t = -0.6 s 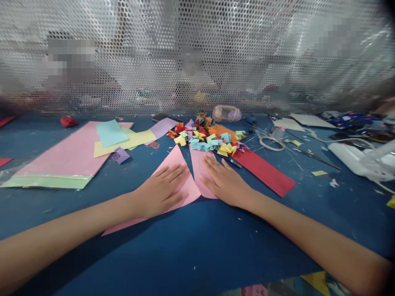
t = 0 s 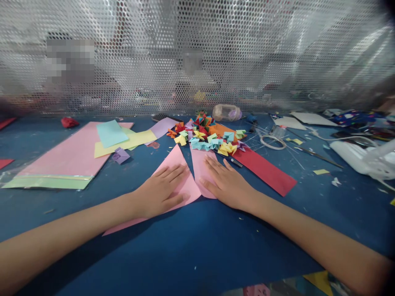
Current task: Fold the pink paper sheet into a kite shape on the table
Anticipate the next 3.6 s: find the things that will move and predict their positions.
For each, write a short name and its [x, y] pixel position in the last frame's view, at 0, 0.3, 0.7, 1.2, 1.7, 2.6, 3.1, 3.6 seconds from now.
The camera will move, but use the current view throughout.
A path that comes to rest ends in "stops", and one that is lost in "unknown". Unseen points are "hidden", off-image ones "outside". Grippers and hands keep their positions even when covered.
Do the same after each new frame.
large pink paper sheet: [169, 191] [169, 191] [168, 192] hidden hidden [168, 194] [175, 187] [190, 183]
pink paper strip: [206, 170] [207, 171] [207, 171] [208, 170] [209, 170] [213, 167] [210, 160] [208, 153]

